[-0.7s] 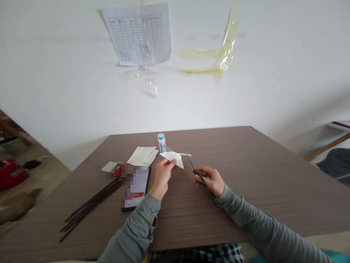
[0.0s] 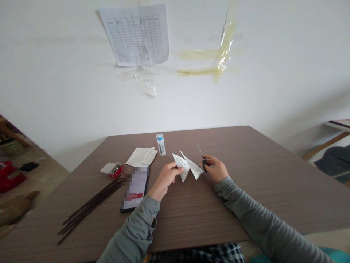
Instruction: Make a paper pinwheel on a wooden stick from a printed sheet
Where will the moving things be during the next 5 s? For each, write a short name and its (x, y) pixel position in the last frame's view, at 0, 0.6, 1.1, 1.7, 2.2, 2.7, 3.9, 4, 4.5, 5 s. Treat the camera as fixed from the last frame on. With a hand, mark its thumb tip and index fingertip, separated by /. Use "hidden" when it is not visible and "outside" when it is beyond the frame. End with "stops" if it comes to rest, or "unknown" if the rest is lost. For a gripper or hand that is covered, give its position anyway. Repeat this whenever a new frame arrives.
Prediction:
printed paper square: (186, 164) (190, 165) (189, 161) (191, 156) (190, 155) (189, 155) (174, 147) (173, 147) stops
black-handled scissors: (203, 159) (201, 163) (206, 163) (207, 160) (206, 161) (203, 162) (195, 168) (195, 168) (192, 170) (190, 173)
left hand: (187, 169)/(185, 169) (185, 168)/(183, 169) (184, 163)/(178, 170) (188, 170)/(183, 170) (187, 166)/(185, 166) (193, 170)/(186, 172) (179, 163)/(175, 165) (179, 163)/(175, 164) stops
right hand: (200, 164)/(201, 158) (198, 169)/(199, 163) (199, 165)/(203, 158) (200, 159)/(205, 156) (198, 163)/(202, 157) (196, 163)/(200, 158) (190, 173)/(190, 168) (189, 174)/(190, 169) (189, 175)/(187, 172) (187, 180)/(185, 176)

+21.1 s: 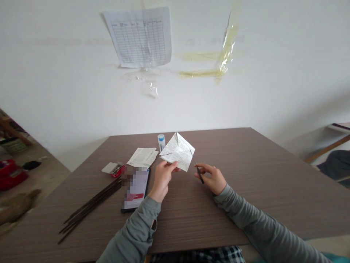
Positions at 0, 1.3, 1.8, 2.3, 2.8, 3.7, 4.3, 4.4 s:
printed paper square: (178, 152) (192, 157) (190, 158) (194, 153) (191, 156) (175, 148) (170, 147) (171, 147)
black-handled scissors: (199, 173) (206, 162) (203, 165) (206, 162) (203, 165) (196, 172) (191, 177) (191, 177)
left hand: (180, 162)/(177, 162) (190, 168)/(184, 169) (188, 163)/(183, 165) (196, 169)/(190, 169) (194, 168)/(188, 170) (180, 161)/(175, 164) (178, 160)/(173, 162) (178, 160)/(173, 162)
right hand: (193, 175)/(192, 169) (200, 165)/(204, 159) (195, 169)/(202, 162) (198, 163)/(205, 160) (194, 167)/(202, 163) (189, 174)/(191, 173) (186, 182)/(188, 181) (186, 182)/(188, 180)

